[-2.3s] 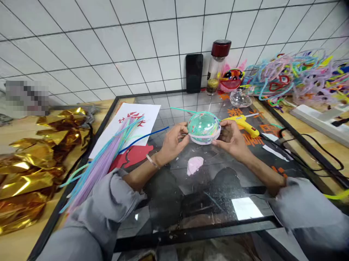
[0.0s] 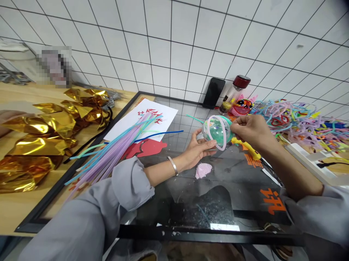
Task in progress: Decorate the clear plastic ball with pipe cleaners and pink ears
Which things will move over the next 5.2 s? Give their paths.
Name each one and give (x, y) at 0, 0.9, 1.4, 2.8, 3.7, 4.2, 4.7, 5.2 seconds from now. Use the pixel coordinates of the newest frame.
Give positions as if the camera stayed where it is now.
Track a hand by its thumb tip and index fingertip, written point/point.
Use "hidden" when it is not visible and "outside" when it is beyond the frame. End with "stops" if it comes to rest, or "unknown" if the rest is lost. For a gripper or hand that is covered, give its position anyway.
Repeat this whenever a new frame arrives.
clear plastic ball wrapped with green and pink pipe cleaners: (219, 131) (225, 139) (224, 131) (214, 129) (209, 134) (210, 137) stops
left hand: (216, 142)/(203, 130) (215, 141)/(216, 143) (216, 152)/(223, 144) (207, 141)/(204, 126) (196, 139)/(200, 124) (200, 138)/(201, 128) (202, 138)/(201, 127) (205, 143)/(202, 128)
right hand: (231, 130)/(233, 131) (237, 137)/(239, 139) (236, 133)/(238, 133) (226, 140)/(225, 143) (220, 147)/(218, 136) (216, 150)/(218, 135) stops

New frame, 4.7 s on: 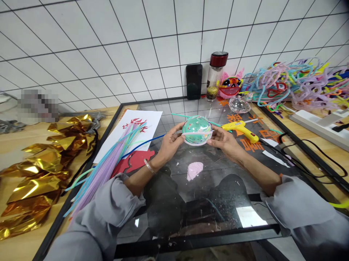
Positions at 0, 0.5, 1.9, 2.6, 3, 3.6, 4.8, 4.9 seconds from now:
left hand: (187, 136)/(186, 124) (191, 141)/(187, 124) (185, 133)/(181, 136) (185, 133)/(181, 136) (185, 135)/(183, 137) stops
right hand: (206, 143)/(206, 126) (207, 144)/(207, 128) (205, 144)/(208, 130) (207, 138)/(209, 133) (209, 140)/(210, 132) (209, 139)/(209, 131) (210, 138)/(212, 134) (210, 138)/(211, 134)

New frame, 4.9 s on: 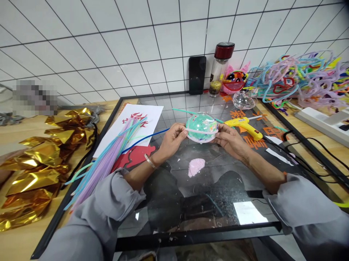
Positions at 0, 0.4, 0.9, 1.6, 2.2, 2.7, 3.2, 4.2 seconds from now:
left hand: (190, 131)/(187, 134) (190, 132)/(187, 133) (188, 130)/(185, 135) (186, 127)/(183, 132) (186, 126)/(183, 130) (186, 126)/(184, 131) (190, 128)/(187, 133) (196, 131)/(194, 138)
right hand: (213, 134)/(214, 130) (215, 135)/(214, 130) (213, 135)/(211, 132) (212, 135)/(207, 122) (211, 129)/(212, 127) (211, 133)/(213, 128) (215, 136)/(208, 113) (205, 142)/(199, 130)

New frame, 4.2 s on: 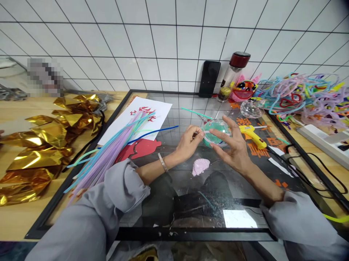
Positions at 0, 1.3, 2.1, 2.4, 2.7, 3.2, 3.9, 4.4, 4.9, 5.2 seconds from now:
clear plastic ball wrapped with green and pink pipe cleaners: (216, 134) (215, 135) (211, 139) stops
left hand: (205, 132)/(202, 138) (216, 149)/(210, 119) (218, 146)/(212, 126) (217, 146)/(213, 128) (215, 143)/(212, 130) (211, 143)/(211, 140) (210, 140)/(210, 142) (209, 145)/(211, 138) (208, 141)/(208, 141) (204, 140)/(205, 143)
right hand: (212, 144)/(209, 131) (216, 142)/(216, 129) (216, 145)/(217, 132) (217, 146)/(216, 135) (215, 147)/(212, 139) (215, 147)/(211, 139) (215, 148)/(211, 139) (214, 148)/(209, 138) stops

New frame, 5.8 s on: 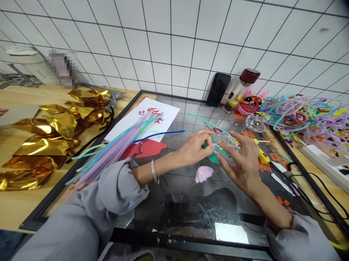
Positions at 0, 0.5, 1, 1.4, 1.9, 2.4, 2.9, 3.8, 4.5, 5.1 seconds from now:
clear plastic ball wrapped with green and pink pipe cleaners: (220, 148) (222, 149) (221, 148) (222, 148) (221, 147) (220, 146) (219, 145) (220, 143) stops
left hand: (210, 147)/(210, 149) (212, 148)/(211, 150) (211, 150)/(213, 146) (212, 149)/(217, 147) (212, 149)/(213, 149) (213, 159)/(218, 137) (214, 158)/(220, 132) (211, 156)/(217, 140) (215, 154)/(216, 139) (208, 152)/(219, 143)
right hand: (219, 154)/(217, 144) (217, 152)/(216, 142) (219, 152)/(216, 143) (219, 152)/(215, 143) (218, 152)/(215, 144) (220, 152)/(217, 144) (219, 149)/(215, 142) (217, 145)/(213, 137) (222, 139)/(225, 123) (225, 134)/(221, 122)

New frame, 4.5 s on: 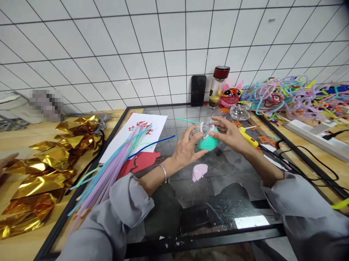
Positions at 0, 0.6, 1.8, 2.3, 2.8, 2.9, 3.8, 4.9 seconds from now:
yellow hot glue gun: (246, 136) (246, 136) (240, 130) (240, 121) (241, 119) (241, 119) (234, 121) (235, 121)
mint green pipe cleaner: (191, 122) (191, 122) (201, 124) (187, 127) (191, 116) (192, 114) (185, 123) (186, 124)
right hand: (208, 134)/(209, 120) (209, 130)/(205, 119) (237, 135)/(244, 138) (237, 129)/(245, 126) unknown

